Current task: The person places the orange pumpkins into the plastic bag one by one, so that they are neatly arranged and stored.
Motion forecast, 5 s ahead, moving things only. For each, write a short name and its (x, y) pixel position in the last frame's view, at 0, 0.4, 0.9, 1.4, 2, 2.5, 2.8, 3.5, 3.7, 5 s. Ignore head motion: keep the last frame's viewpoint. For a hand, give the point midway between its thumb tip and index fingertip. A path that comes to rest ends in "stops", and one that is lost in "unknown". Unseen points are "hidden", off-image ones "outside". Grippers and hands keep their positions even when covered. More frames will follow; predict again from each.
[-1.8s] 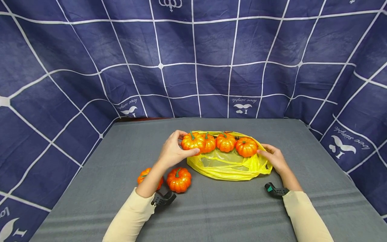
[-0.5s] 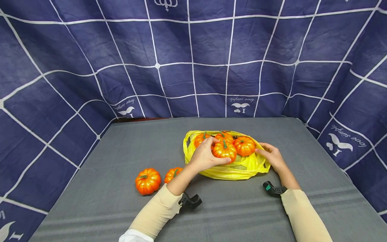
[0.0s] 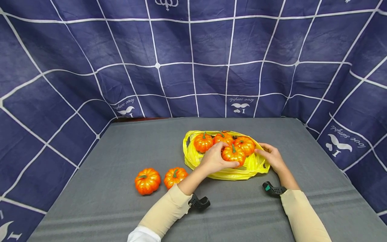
small orange pumpkin: (233, 155) (237, 158) (243, 163) stops
left hand: (233, 156) (237, 159) (243, 163) (244, 163) (243, 161) (241, 157) (237, 154) (212, 149) (202, 148) (142, 165)

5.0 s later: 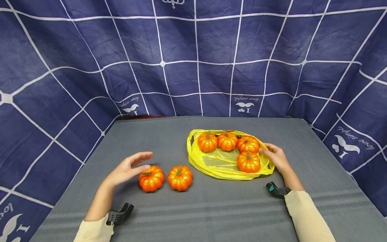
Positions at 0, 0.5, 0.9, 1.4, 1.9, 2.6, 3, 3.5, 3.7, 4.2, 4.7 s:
small orange pumpkin: (151, 179) (151, 179) (152, 178) (152, 177) (153, 171) (165, 156) (175, 151) (193, 149) (199, 147) (212, 146) (224, 152)
left hand: (147, 163) (147, 176) (148, 178) (148, 177) (149, 170) (162, 154) (172, 149) (191, 147) (197, 146) (213, 145) (224, 151)

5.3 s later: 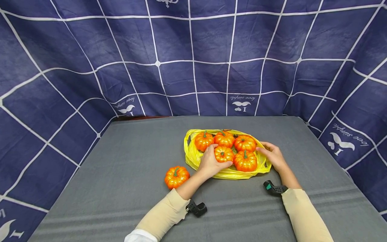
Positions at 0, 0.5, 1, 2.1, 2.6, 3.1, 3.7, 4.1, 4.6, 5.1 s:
left hand: (224, 155) (224, 156) (224, 154) (216, 140) (194, 145) (173, 158) (169, 174) (172, 178) stops

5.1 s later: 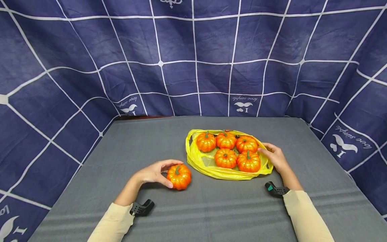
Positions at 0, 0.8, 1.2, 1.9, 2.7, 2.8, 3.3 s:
small orange pumpkin: (179, 176) (193, 158) (200, 153) (205, 154) (204, 158) stops
left hand: (175, 176) (188, 159) (195, 154) (202, 157) stops

